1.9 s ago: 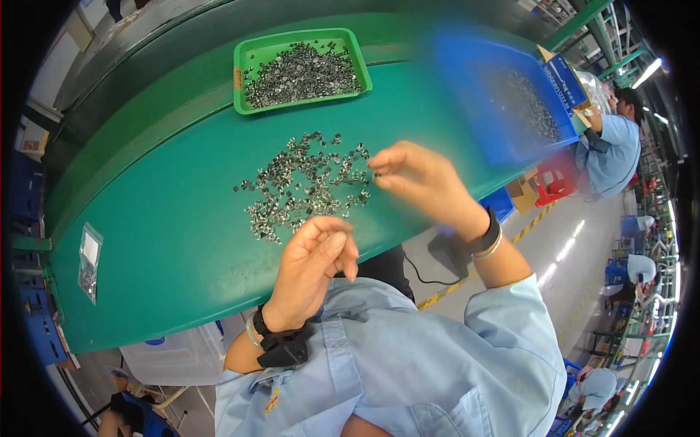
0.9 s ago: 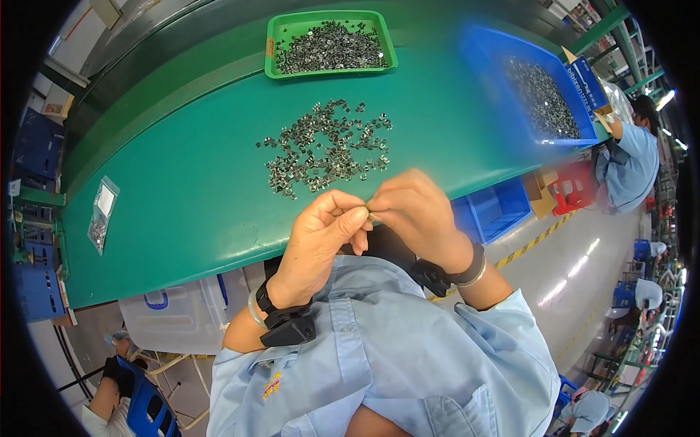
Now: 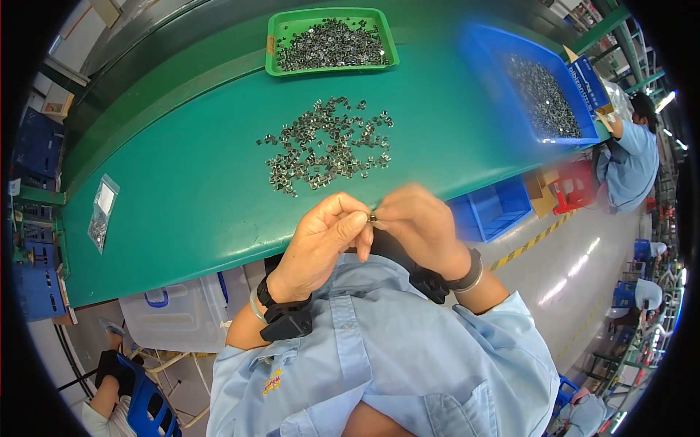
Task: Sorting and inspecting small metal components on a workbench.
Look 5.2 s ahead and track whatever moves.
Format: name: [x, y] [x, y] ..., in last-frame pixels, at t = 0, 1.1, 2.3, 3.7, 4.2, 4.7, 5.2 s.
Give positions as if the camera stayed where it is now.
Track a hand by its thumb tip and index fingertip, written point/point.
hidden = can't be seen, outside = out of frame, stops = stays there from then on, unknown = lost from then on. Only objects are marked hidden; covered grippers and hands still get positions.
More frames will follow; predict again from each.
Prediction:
small metal component: hidden hidden [387, 113] [361, 201] [371, 215] [366, 221] [363, 223]
left hand: [362, 216]/[365, 219] [358, 216]/[364, 224] [337, 208]/[351, 211] [347, 200]/[357, 204] [357, 210]/[362, 219] [350, 215]/[359, 221] [349, 217]/[353, 221]
right hand: [379, 223]/[383, 215] [376, 229]/[384, 223] [394, 111]/[388, 104] [369, 206]/[368, 196] [375, 222]/[379, 208] [371, 226]/[375, 215] [366, 229]/[371, 221]

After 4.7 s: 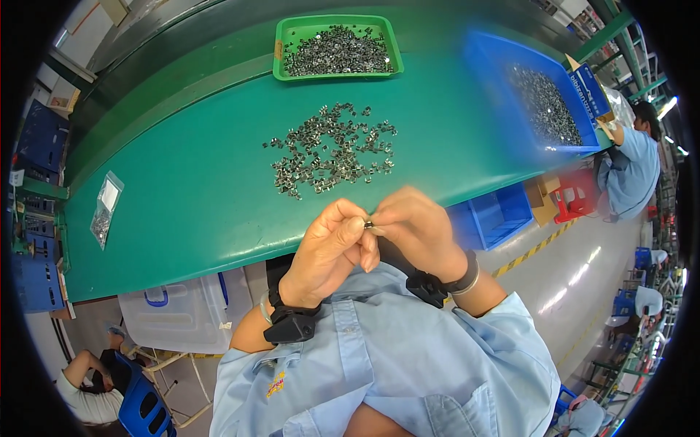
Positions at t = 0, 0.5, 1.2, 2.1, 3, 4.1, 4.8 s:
small metal component: [369, 224] [366, 226] [365, 204] hidden hidden hidden hidden
small metal component: hidden hidden hidden [397, 134] [371, 209] [370, 215] [376, 222]
left hand: [354, 218]/[362, 224] [352, 220]/[356, 225] [352, 207]/[360, 204] [341, 210]/[353, 208] [356, 203]/[370, 209] [356, 210]/[366, 214] [364, 216]/[368, 221]
right hand: [374, 230]/[377, 219] [368, 232]/[373, 225] [371, 206]/[376, 200] [407, 138]/[401, 129] [378, 216]/[382, 204] [376, 222]/[379, 211] [382, 227]/[384, 217]

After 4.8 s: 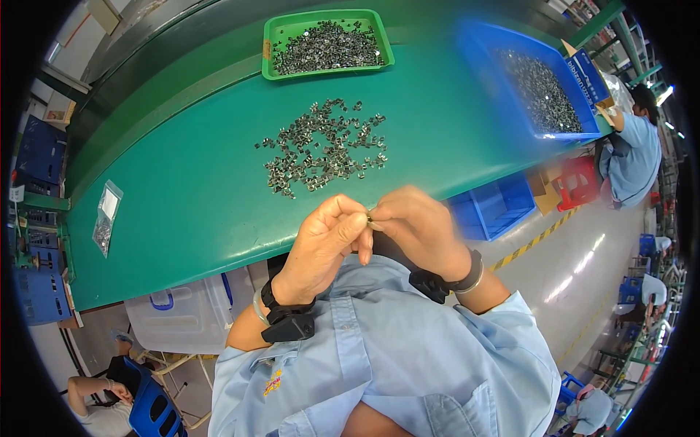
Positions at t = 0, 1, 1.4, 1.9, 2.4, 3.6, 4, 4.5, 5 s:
small metal component: hidden hidden hidden hidden [385, 122] [361, 208] [361, 216] [366, 222] [369, 223]
left hand: [357, 213]/[362, 218] [356, 213]/[363, 223] [358, 209]/[365, 219] [342, 202]/[354, 203] [339, 207]/[353, 209] [348, 201]/[362, 208] [350, 211]/[360, 218] [354, 214]/[360, 222] [354, 216]/[364, 221]
right hand: [376, 224]/[378, 213] [375, 227]/[380, 222] [377, 221]/[381, 216] [361, 36]/[359, 32] [395, 126]/[392, 117] [371, 214]/[373, 202] [370, 222]/[372, 212] [372, 228]/[376, 216] [376, 228]/[379, 219]

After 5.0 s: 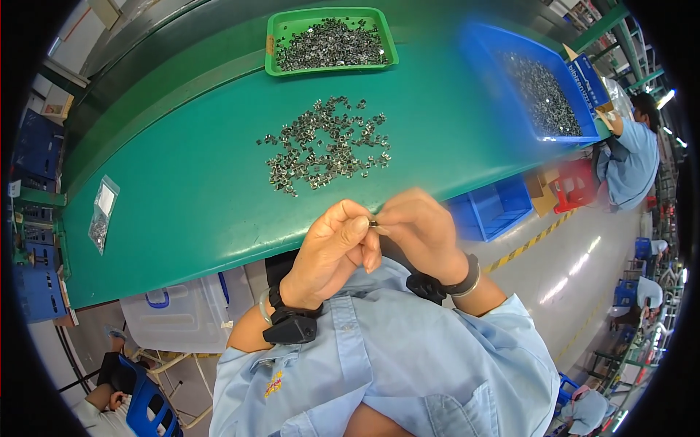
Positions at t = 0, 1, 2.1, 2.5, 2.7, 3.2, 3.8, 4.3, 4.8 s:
small metal component: hidden hidden hidden [398, 121] [398, 121] [382, 159] [368, 206] stops
left hand: [358, 215]/[368, 220] [366, 216]/[371, 227] [340, 203]/[353, 209] [341, 203]/[354, 209] [341, 205]/[354, 210] [349, 196]/[362, 195] [355, 202]/[365, 203] [356, 206]/[367, 208] [352, 208]/[366, 210]
right hand: [379, 228]/[383, 218] [381, 230]/[388, 224] [378, 78]/[369, 73] [420, 112]/[417, 107] [405, 123]/[407, 116] [391, 166]/[386, 121] [376, 213]/[366, 180] [378, 214]/[378, 200] [376, 218]/[379, 205]

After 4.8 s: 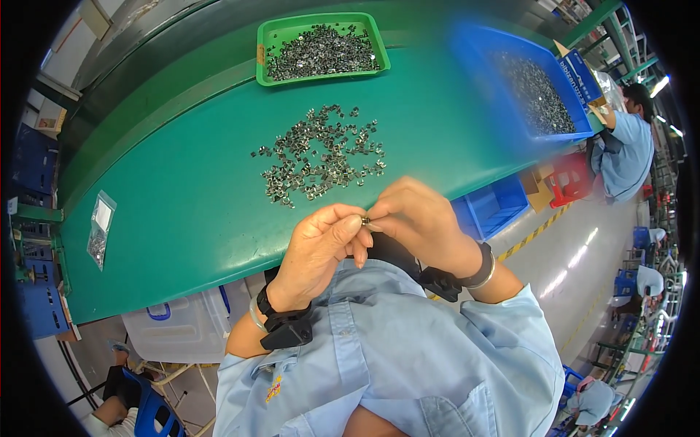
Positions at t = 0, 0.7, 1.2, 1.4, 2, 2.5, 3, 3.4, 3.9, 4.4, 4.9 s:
small metal component: [365, 221] [366, 231] [369, 226] [369, 232] [369, 235] [371, 226] hidden hidden hidden hidden hidden
small metal component: hidden hidden hidden hidden hidden hidden hidden hidden [372, 145] [353, 210] [356, 215]
left hand: [350, 218]/[363, 219] [355, 224]/[358, 231] [355, 223]/[362, 226] [352, 227]/[361, 230] [356, 229]/[361, 232] [357, 223]/[364, 224] [336, 207]/[349, 202] [341, 219]/[353, 214] [339, 205]/[353, 199] [345, 214]/[357, 210] [342, 216]/[354, 216]
right hand: [374, 226]/[377, 214] [371, 235]/[374, 225] [374, 231]/[376, 222] [374, 235]/[378, 226] [373, 238]/[378, 232] [372, 231]/[378, 223] [342, 67]/[341, 61] [381, 117]/[378, 107] [382, 152]/[378, 139] [365, 217]/[360, 204] [367, 221]/[367, 210]

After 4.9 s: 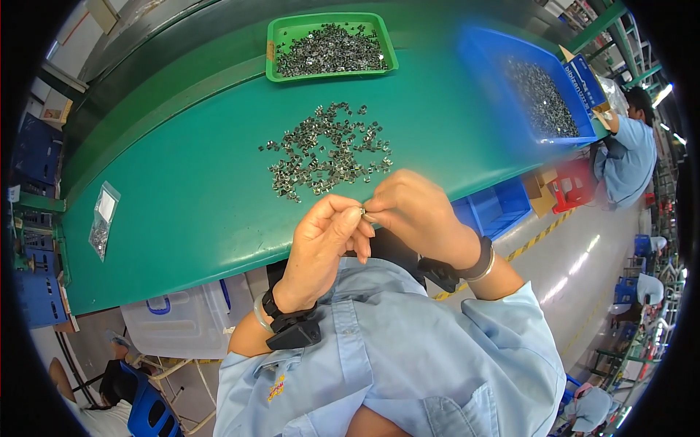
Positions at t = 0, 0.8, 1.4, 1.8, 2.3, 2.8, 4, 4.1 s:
small metal component: [362, 211] [370, 222] [372, 230] [375, 225] [373, 176] hidden hidden hidden
left hand: [348, 211]/[360, 211] [356, 217]/[361, 223] [356, 222]/[364, 227] [361, 219]/[367, 227] [349, 201]/[361, 204] [348, 213]/[360, 211] [351, 195]/[362, 197] [352, 196]/[363, 199]
right hand: [372, 216]/[374, 206] [376, 226]/[377, 217] [377, 233]/[381, 226] [378, 230]/[383, 223] [375, 162]/[375, 154] [368, 82]/[364, 75] [371, 209]/[373, 197] [371, 210]/[374, 198]

